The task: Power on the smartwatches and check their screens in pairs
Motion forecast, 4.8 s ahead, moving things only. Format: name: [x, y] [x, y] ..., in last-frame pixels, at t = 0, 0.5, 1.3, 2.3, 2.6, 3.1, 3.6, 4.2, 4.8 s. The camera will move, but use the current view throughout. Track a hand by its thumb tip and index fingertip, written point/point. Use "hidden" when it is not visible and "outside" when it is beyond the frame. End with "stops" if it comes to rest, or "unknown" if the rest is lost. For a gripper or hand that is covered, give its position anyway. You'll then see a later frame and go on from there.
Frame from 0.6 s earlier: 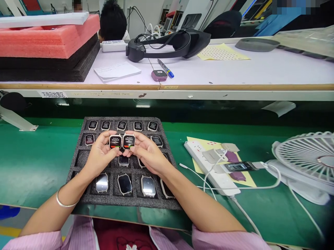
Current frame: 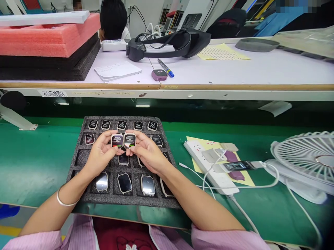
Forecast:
silver square smartwatch: [117, 140] [119, 143] [117, 136] outside [118, 101] [114, 141] stops
silver square smartwatch: [130, 140] [131, 141] [131, 136] outside [146, 99] [129, 142] [131, 141] [128, 140] [127, 140]
left hand: [120, 147]/[117, 133] [119, 146]/[119, 135] [118, 144]/[117, 124] unknown
right hand: [128, 148]/[126, 132] [126, 145]/[127, 135] [134, 129]/[128, 123] [169, 23]/outside [144, 120]/[140, 80] [129, 146]/[125, 132] [128, 143]/[126, 133] [128, 148]/[125, 133] [127, 149]/[124, 133]

